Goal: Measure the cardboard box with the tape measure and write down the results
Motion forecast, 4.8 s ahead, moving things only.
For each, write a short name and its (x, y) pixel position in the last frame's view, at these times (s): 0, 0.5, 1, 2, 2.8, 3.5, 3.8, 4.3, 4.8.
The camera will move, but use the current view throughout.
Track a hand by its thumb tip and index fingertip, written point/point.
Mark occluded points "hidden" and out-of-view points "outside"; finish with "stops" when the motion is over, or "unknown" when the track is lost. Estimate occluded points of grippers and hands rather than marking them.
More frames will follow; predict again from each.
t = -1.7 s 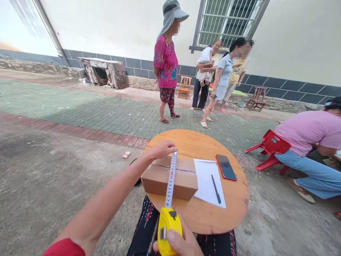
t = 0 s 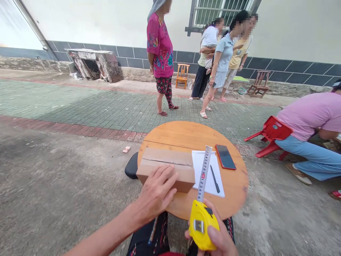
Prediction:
brown cardboard box: (166, 169) (170, 149) (167, 155) (171, 157) (167, 159) (165, 159) (165, 159) (165, 159) (167, 156)
yellow tape measure: (203, 225) hidden hidden (170, 182) (177, 192) (179, 196) (179, 170) (169, 150) (169, 149)
left hand: (171, 185)/(178, 174) (174, 139)/(178, 138) (165, 139)/(168, 134) (151, 155)/(153, 148) (142, 153)/(143, 144) (162, 177)/(166, 172) (154, 183)/(157, 176) (146, 188)/(149, 181) (154, 168)/(146, 158)

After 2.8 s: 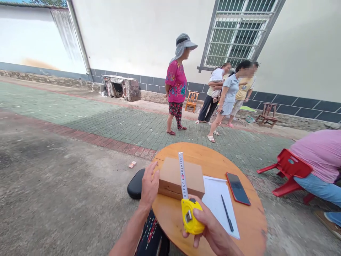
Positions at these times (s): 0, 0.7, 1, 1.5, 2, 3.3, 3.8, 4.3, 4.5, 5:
brown cardboard box: (181, 179) (181, 179) (181, 179) (181, 179) (180, 176) (173, 173) stops
yellow tape measure: (192, 216) (192, 222) (193, 192) (183, 171) (181, 168) stops
black pen: (227, 213) (227, 213) (227, 213) (227, 213) (227, 213) outside outside outside outside (254, 245)
left hand: (159, 169)/(159, 161) (177, 197)/(179, 193) (167, 203)/(169, 196) (158, 208)/(160, 200) (165, 187)/(159, 176) outside outside outside/(220, 248) (214, 246)/(215, 226) (207, 236)/(207, 222)
right hand: (193, 208)/(185, 198) (191, 245)/(189, 206) (191, 205)/(189, 182) (183, 180)/(182, 163) (199, 191)/(199, 183) outside outside outside outside/(256, 244) (245, 239)/(239, 227)

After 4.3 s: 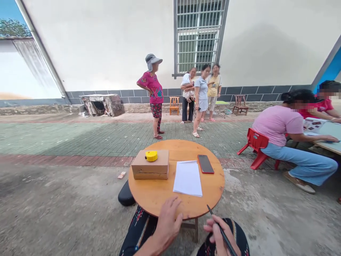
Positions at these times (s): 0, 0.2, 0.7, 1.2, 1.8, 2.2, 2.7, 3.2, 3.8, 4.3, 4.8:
black pen: (222, 231) (216, 199) (203, 190) (203, 186) (196, 183) (194, 182) (193, 182) (192, 182) (192, 181) (196, 182) (195, 182)
left hand: (180, 215)/(183, 203) (181, 204)/(182, 191) (177, 200)/(177, 191) (188, 204)/(192, 201) (189, 205)/(192, 198) stops
right hand: (215, 218)/(212, 212) (211, 198)/(209, 193) (201, 192)/(200, 187) (201, 185)/(199, 184) (194, 186)/(193, 189) stops

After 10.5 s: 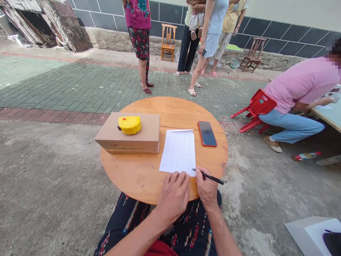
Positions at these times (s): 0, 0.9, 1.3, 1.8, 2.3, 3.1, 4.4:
black pen: (208, 176) (209, 176) (216, 179) (208, 176) (196, 168) (186, 158) (186, 158)
left hand: (187, 187)/(191, 177) (188, 187)/(191, 177) (186, 187)/(191, 177) (185, 190)/(191, 188) (162, 180)/(164, 169) (164, 182)/(166, 172) (163, 182)/(165, 175)
right hand: (198, 169)/(194, 171) (198, 169)/(195, 172) (205, 169)/(204, 165) (203, 168)/(203, 160) (198, 162)/(193, 151) (207, 171)/(203, 163) (206, 171)/(201, 165)

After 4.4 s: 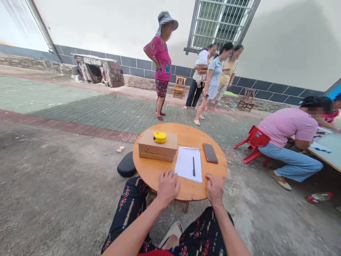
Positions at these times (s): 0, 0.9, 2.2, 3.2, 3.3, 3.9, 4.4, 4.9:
brown cardboard box: (158, 146) (158, 146) (158, 146) (159, 159) (160, 162) (158, 156) stops
yellow tape measure: (160, 137) (160, 137) (160, 137) (197, 153) (195, 158) (197, 161) (178, 198) (179, 212)
left hand: (178, 182)/(179, 178) (177, 182)/(179, 177) (177, 184)/(180, 175) (140, 167)/(138, 162) (141, 170)/(139, 164) (135, 173)/(132, 167) (170, 193)/(166, 200) (170, 208)/(162, 217)
right hand: (210, 181)/(205, 177) (210, 181)/(205, 177) (208, 178)/(205, 175) (199, 155)/(197, 150) (198, 158)/(195, 153) (202, 163)/(195, 159) (181, 206)/(176, 193) (181, 225)/(177, 207)

